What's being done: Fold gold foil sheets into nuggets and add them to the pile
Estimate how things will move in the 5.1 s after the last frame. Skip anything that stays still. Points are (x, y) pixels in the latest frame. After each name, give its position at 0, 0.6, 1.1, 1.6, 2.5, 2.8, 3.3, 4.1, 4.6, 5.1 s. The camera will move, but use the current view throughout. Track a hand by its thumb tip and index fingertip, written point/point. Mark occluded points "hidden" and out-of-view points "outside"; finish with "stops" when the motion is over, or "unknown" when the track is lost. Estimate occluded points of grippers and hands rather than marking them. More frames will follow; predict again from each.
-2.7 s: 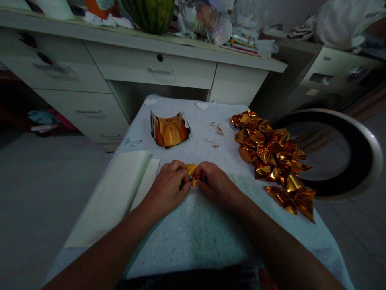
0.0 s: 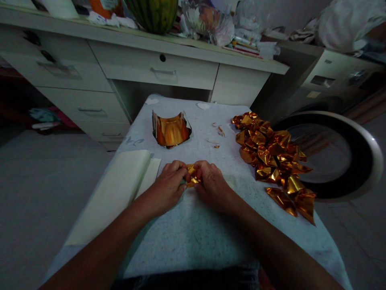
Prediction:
left hand: (182, 185)/(189, 183) (183, 186)/(190, 184) (177, 189)/(189, 185) (180, 184)/(189, 177) (186, 181)/(187, 184) (185, 181)/(185, 185) (186, 179)/(183, 184) (185, 177)/(179, 182) (181, 177)/(184, 180) (184, 181)/(186, 182)
right hand: (200, 183)/(193, 172) (200, 187)/(195, 182) (194, 184)/(195, 186) (201, 181)/(197, 183) (202, 182)/(197, 185) (202, 180)/(199, 184) (201, 177)/(203, 184) (200, 175)/(205, 182) (202, 177)/(199, 179) (191, 177)/(196, 179)

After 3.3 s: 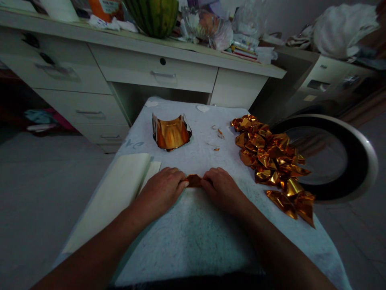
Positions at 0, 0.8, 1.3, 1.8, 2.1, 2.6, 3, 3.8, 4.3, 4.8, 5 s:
left hand: (187, 182)/(184, 187) (186, 180)/(180, 185) (181, 180)/(184, 183) (184, 184)/(186, 185) (181, 183)/(185, 184) (177, 181)/(186, 184) (178, 182)/(186, 184) (188, 179)/(194, 179) (187, 180)/(195, 177) (187, 173)/(193, 173) (187, 176)/(192, 172)
right hand: (202, 180)/(204, 188) (200, 178)/(206, 185) (202, 180)/(200, 182) (192, 180)/(197, 182) (189, 182)/(196, 180) (202, 182)/(206, 173) (209, 182)/(208, 174) (206, 180)/(203, 183) (205, 178)/(203, 180) stops

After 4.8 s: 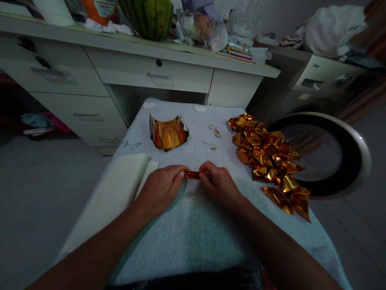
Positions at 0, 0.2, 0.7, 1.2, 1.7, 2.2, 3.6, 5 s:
small folded gold foil nugget: (192, 174) (192, 175) (191, 175) (193, 175) (193, 175) (193, 174) (193, 173) (264, 144)
left hand: (185, 172)/(191, 172) (184, 174)/(190, 171) (183, 174)/(188, 175) (185, 173)/(189, 175) (183, 174)/(187, 175) (184, 174)/(189, 171) (183, 170)/(187, 171) (190, 173)/(190, 163)
right hand: (201, 175)/(199, 177) (201, 174)/(199, 177) (201, 175)/(198, 178) (201, 174)/(197, 172) (202, 173)/(198, 167) (201, 174)/(197, 168) (205, 178)/(204, 172) (265, 145)/(290, 138)

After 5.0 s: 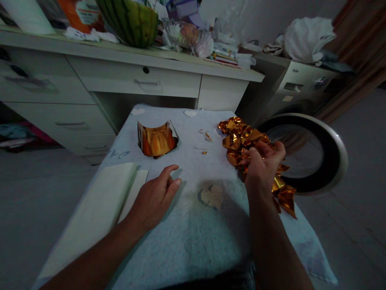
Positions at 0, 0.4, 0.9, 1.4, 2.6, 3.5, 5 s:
small folded gold foil nugget: (250, 147) (234, 140) stops
gold foil sheet: hidden hidden hidden (158, 141) (167, 149) (182, 172) (184, 199)
gold foil sheet: hidden hidden hidden hidden (169, 144) (182, 152) (162, 146)
left hand: (179, 180)/(179, 169) (180, 181)/(180, 170) (173, 178)/(177, 174) (163, 172)/(168, 173) (161, 171)/(163, 167) (164, 172)/(166, 164) (166, 192)/(180, 184)
right hand: (251, 148)/(273, 140) (240, 151)/(244, 145) (199, 167)/(194, 168) (171, 145)/(179, 151) (188, 147)/(183, 150) (200, 164)/(195, 158) (178, 147)/(175, 160)

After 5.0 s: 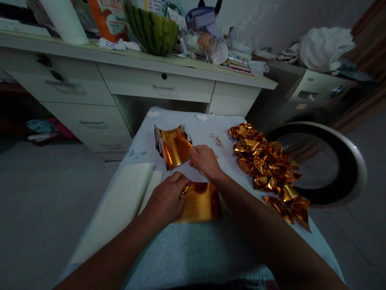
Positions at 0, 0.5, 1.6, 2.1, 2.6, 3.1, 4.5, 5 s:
gold foil sheet: (196, 201) (195, 201) (194, 201) (197, 193) (194, 190) (199, 175) (199, 190) (193, 186)
gold foil sheet: (178, 149) (177, 146) (173, 143) stops
left hand: (179, 194)/(193, 187) (178, 195)/(189, 189) (178, 196)/(190, 188) (180, 184)/(189, 179) (183, 179)/(182, 162) (184, 176)/(183, 177) (192, 189)/(192, 197) (185, 187)/(185, 179)
right hand: (192, 151)/(188, 163) (192, 149)/(190, 156) (180, 161)/(174, 161) (200, 162)/(201, 153) (204, 177)/(201, 174) (212, 169)/(209, 163) (207, 186)/(204, 190) (201, 182)/(202, 177)

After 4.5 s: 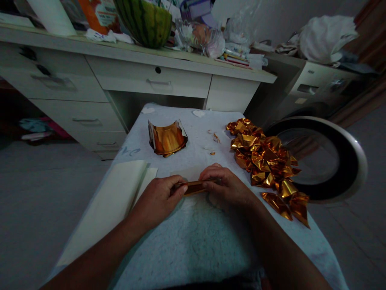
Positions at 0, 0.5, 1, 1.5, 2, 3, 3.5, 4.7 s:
left hand: (187, 187)/(187, 194) (180, 184)/(180, 176) (179, 182)/(177, 169) (179, 182)/(179, 171) (179, 183)/(180, 170) (185, 176)/(184, 179) stops
right hand: (202, 183)/(200, 187) (197, 179)/(198, 173) (197, 179)/(195, 167) (197, 179)/(196, 168) (199, 180)/(196, 173) (203, 170)/(205, 173) stops

